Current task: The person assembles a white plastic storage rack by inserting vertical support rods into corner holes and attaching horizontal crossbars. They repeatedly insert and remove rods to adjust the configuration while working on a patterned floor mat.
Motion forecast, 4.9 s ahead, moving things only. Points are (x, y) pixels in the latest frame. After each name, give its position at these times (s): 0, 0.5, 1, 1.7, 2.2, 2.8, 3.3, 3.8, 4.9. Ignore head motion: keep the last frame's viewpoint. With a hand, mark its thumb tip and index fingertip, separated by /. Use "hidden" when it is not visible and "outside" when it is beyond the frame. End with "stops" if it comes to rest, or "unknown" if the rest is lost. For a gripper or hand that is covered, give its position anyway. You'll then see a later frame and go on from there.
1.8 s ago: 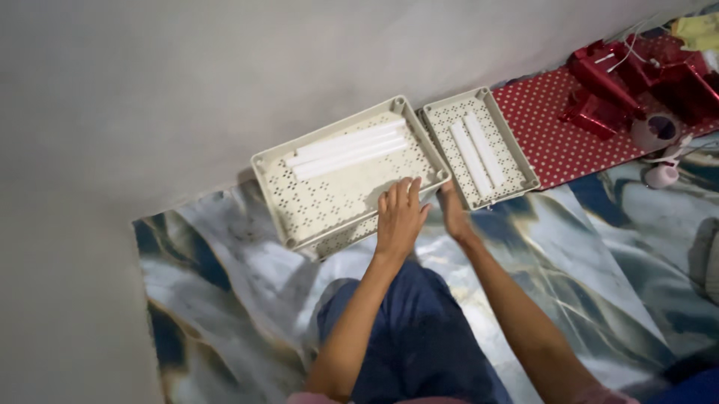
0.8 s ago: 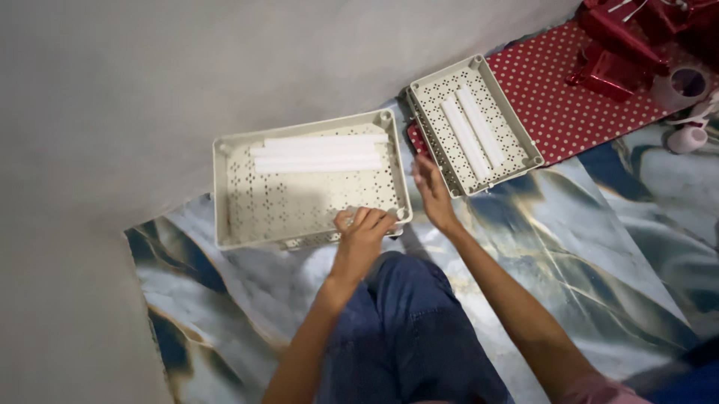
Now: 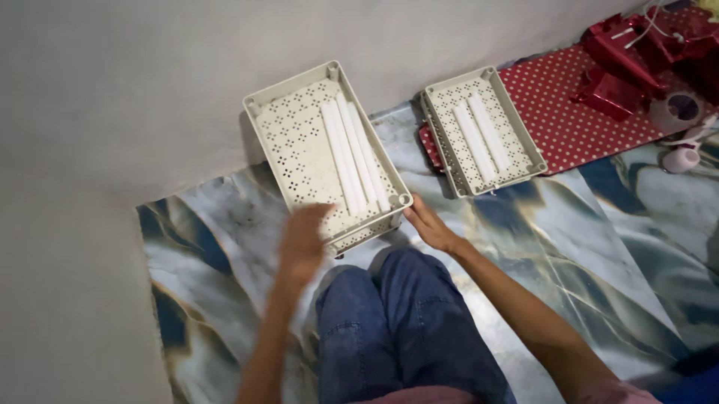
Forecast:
cream perforated tray holding loose rods: (326, 155) (326, 163) (311, 165) (325, 170) (313, 170) (291, 190) (289, 180) (309, 169) (313, 113)
cream perforated base tray with wheels: (362, 233) (347, 250) hidden hidden hidden hidden (338, 210) (314, 231) (341, 165)
left hand: (316, 232)/(331, 203) (404, 220)/(405, 208) (379, 237)/(378, 228) (416, 211)/(402, 217) (391, 237)/(388, 236) (348, 277)/(353, 273) (269, 288)/(276, 285) (369, 201)/(365, 174) (394, 168)/(404, 156)
right hand: (407, 208)/(400, 197) (406, 217)/(394, 215) (378, 238)/(367, 225) (359, 234)/(363, 227) (402, 197)/(384, 187) (376, 161)/(370, 142) (372, 147)/(367, 127) (399, 174)/(392, 160) (457, 131)/(439, 130)

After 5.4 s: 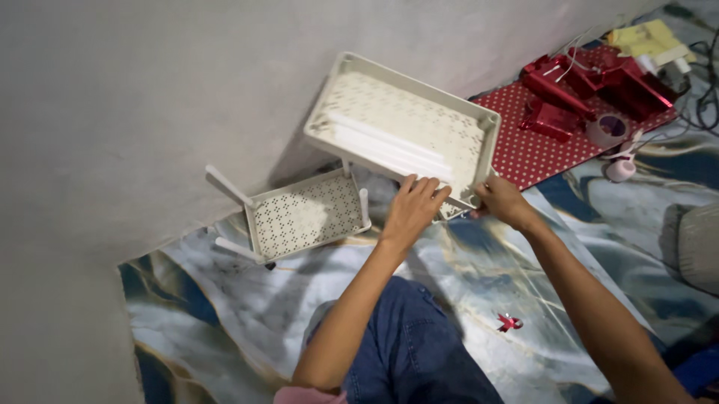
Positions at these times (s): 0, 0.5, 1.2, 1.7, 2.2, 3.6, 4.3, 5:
cream perforated tray holding loose rods: (402, 132) (450, 155) (440, 151) (426, 155) stops
cream perforated base tray with wheels: (308, 214) (308, 214) (300, 226) (302, 238) (315, 235) stops
white plastic rod: (364, 208) (364, 208) (364, 208) (366, 226) (376, 223) (287, 225) stops
left hand: (433, 199)/(448, 184) (329, 246)/(317, 227) (315, 265)/(322, 248) (338, 258)/(340, 248) (340, 256)/(353, 246) (352, 261)/(358, 252) stops
right hand: (475, 186)/(478, 200) (459, 219)/(474, 210) (464, 200)/(481, 197) (365, 219)/(366, 222) (367, 224)/(373, 234) (345, 169)/(348, 178) (338, 171)/(351, 182) (338, 171)/(349, 181)

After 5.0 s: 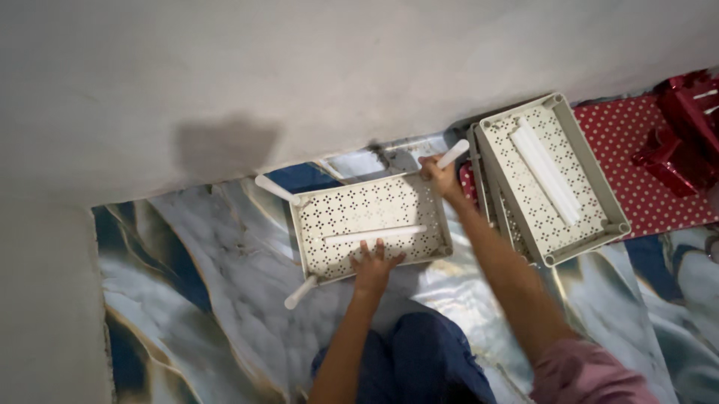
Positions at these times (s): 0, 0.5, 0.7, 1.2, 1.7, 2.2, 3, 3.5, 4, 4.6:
cream perforated base tray with wheels: (371, 226) (371, 229) (372, 226) (375, 218) (380, 214) (388, 212) (393, 206) (389, 205) (397, 202) (396, 205)
white plastic rod: (449, 157) (456, 159) (470, 134) (363, 215) (384, 195) stops
white plastic rod: (300, 292) (300, 292) (300, 292) (300, 292) (298, 280) (321, 274) (341, 254) (366, 230) (385, 224) (385, 224)
white plastic rod: (276, 190) (276, 190) (276, 190) (276, 190) (276, 190) (276, 190) (276, 190) (276, 190) (294, 161) (309, 157)
left hand: (389, 260)/(404, 250) (390, 263)/(402, 254) (391, 262)/(402, 254) (386, 269)/(388, 255) (320, 266)/(314, 248) (327, 264)/(320, 239) (334, 257)/(330, 235) (342, 260)/(332, 251) (366, 233)/(354, 210) (378, 248)/(351, 208)
right hand: (418, 155)/(426, 170) (441, 148)/(433, 171) (431, 147)/(434, 164) (384, 212)/(387, 195) (307, 269)/(311, 264) (319, 271)/(315, 272) (334, 229)/(326, 239) (366, 228)/(375, 214) (301, 164)/(309, 161) (302, 161)/(311, 172)

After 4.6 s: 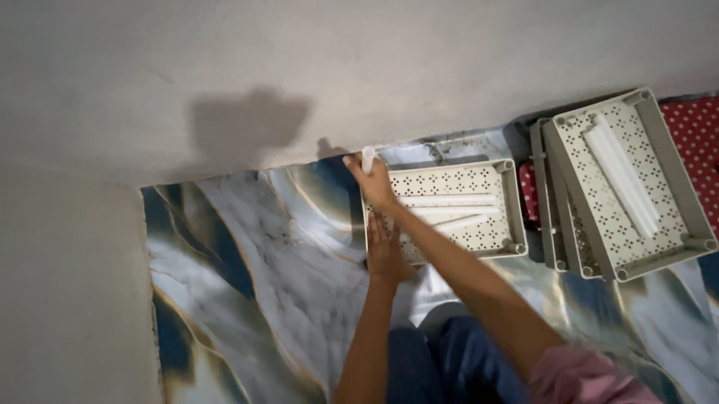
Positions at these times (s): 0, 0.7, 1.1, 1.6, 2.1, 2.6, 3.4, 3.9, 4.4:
cream perforated base tray with wheels: (443, 213) (445, 215) (432, 213) (429, 205) (429, 205) (425, 219) (440, 231) stops
white plastic rod: (452, 224) (452, 224) (452, 224) (452, 224) (452, 224) (433, 243) (381, 166) (356, 151) (362, 170)
white plastic rod: (368, 162) (353, 176) (429, 225) (442, 218) stops
left hand: (422, 260)/(397, 214) (426, 265)/(399, 211) (423, 275)/(405, 229) (413, 298)/(384, 262) (411, 289)/(388, 256) (398, 258)/(405, 242) (374, 197)/(373, 187) (359, 185)/(360, 171) (349, 186)/(357, 168)
right hand: (349, 161)/(357, 173) (370, 191)/(377, 177) (455, 229)/(456, 209) (502, 303)/(519, 271) (510, 310)/(512, 274) (472, 250)/(469, 233) (382, 205)/(381, 185) (359, 189)/(359, 167) (355, 190)/(364, 171)

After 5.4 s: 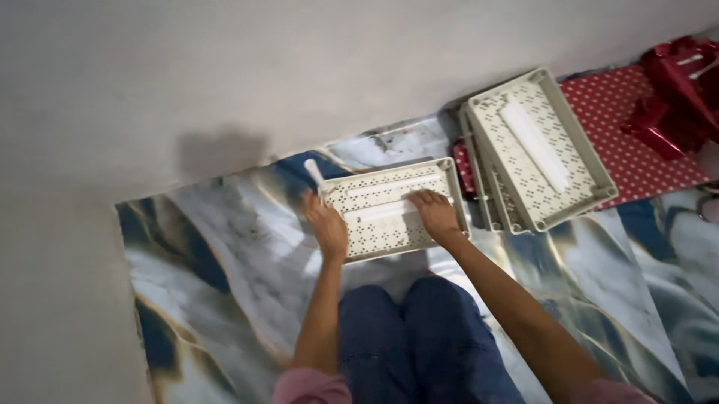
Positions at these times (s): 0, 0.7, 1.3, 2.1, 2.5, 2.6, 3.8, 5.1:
cream perforated base tray with wheels: (392, 210) (392, 210) (391, 213) (399, 213) (399, 213) (399, 213) (408, 211) (404, 208)
white plastic rod: (384, 215) (384, 215) (384, 215) (384, 215) (384, 215) (384, 215) (384, 215) (412, 209)
white plastic rod: (393, 184) (393, 184) (393, 184) (396, 204) (487, 184) (498, 182) (521, 239) (510, 221)
white plastic rod: (391, 208) (488, 149) (483, 145) (481, 140) stops
left hand: (330, 205)/(316, 194) (423, 190)/(420, 167) (428, 221)/(430, 191) (403, 204)/(401, 200) (467, 187)/(464, 170) (485, 187)/(484, 171) (436, 248)/(442, 238) (379, 221)/(382, 211)
right hand: (424, 209)/(409, 194) (459, 165)/(464, 155) (456, 159)/(462, 150) (458, 162)/(467, 149) (464, 217)/(468, 196) (472, 216)/(472, 201) (490, 231)/(493, 227) (450, 260)/(459, 251)

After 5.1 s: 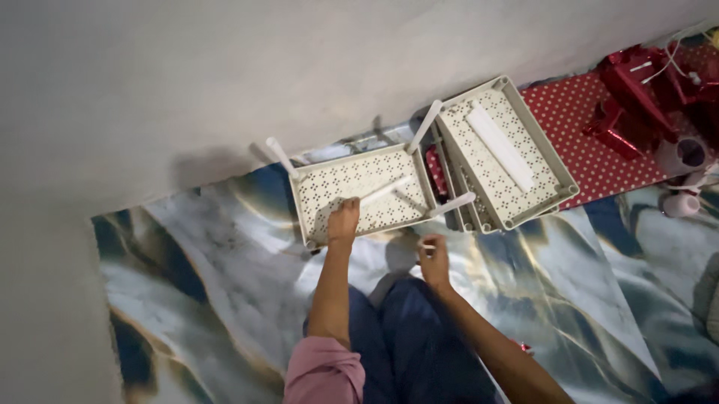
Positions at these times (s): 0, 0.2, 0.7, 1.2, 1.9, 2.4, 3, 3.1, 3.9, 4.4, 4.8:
cream perforated tray holding loose rods: (506, 151) (506, 151) (506, 151) (506, 151) (506, 151) (506, 151) (506, 151) (506, 151) (517, 146) (544, 147) (605, 98)
cream perforated base tray with wheels: (364, 195) (364, 195) (364, 195) (364, 195) (364, 195) (364, 195) (368, 189) (372, 189) stops
white plastic rod: (376, 194) (353, 184) (270, 232) (263, 229) (269, 230) (286, 237) (300, 239) (306, 238) (319, 228) stops
left hand: (350, 209)/(353, 200) (355, 208)/(352, 193) (309, 229)/(309, 216) (311, 231)/(308, 221) (305, 234)/(306, 226) (307, 239)/(313, 230) (307, 248)/(314, 230) (310, 246)/(317, 229) (498, 211)/(511, 191) (520, 206)/(536, 194) (527, 142)/(556, 132)
right hand: (416, 243)/(425, 234) (386, 236)/(389, 222) (311, 231)/(315, 224) (316, 238)/(319, 227) (316, 236)/(322, 229) (324, 237)/(324, 233) (373, 250)/(368, 240) (421, 253)/(414, 242) (532, 193)/(535, 204) (566, 196)/(574, 199) (651, 148)/(651, 154)

